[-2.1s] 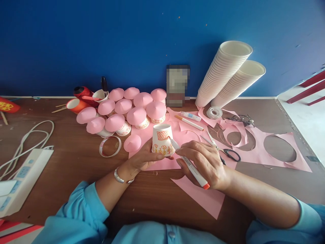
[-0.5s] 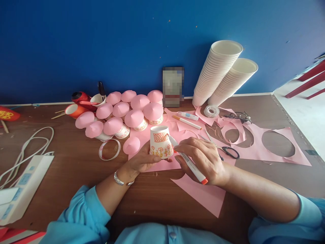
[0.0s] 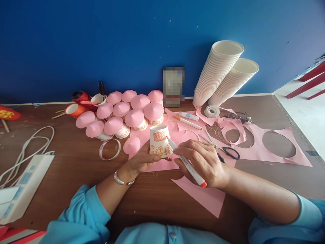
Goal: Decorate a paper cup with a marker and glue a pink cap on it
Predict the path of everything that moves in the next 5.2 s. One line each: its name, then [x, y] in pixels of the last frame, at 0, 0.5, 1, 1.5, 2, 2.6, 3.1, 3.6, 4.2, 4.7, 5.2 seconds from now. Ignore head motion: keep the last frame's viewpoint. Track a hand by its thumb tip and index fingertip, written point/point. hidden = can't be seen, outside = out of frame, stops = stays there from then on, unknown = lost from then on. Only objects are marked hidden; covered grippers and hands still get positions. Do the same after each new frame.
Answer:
white paper cup with red drawings: [160, 142] [160, 141] [160, 141] [159, 141] [159, 139] [158, 139] [168, 138] [163, 137] [162, 140] stops
white marker with red end: [186, 163] [186, 164] [188, 165] [191, 154] [201, 143] [183, 148] [189, 141] [182, 139] [183, 142] [182, 146] [184, 160]
left hand: [161, 157]/[168, 147] [161, 157]/[168, 147] [161, 157]/[169, 146] [161, 156]/[167, 143] [168, 157]/[165, 134] [170, 154]/[165, 133] [163, 152]/[166, 130] [172, 154]/[162, 133] [173, 157]/[161, 136] [172, 160]/[164, 140] [173, 154]/[163, 136]
right hand: [179, 157]/[174, 155] [178, 160]/[172, 156] [179, 160]/[174, 156] [182, 158]/[173, 151] [186, 147]/[185, 138] [166, 159]/[172, 142] [173, 154]/[180, 132] [170, 152]/[173, 132] [173, 151]/[174, 139] [175, 151]/[173, 143] [179, 163]/[167, 150]

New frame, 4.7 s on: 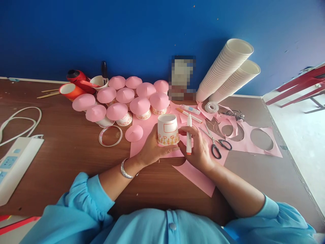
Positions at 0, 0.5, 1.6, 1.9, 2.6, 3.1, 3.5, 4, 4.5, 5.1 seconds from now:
white marker with red end: [189, 134] [199, 143] [187, 150] stops
right hand: [181, 139]/[181, 131] [191, 147]/[183, 134] [180, 144]/[178, 144] [179, 143]/[177, 144] stops

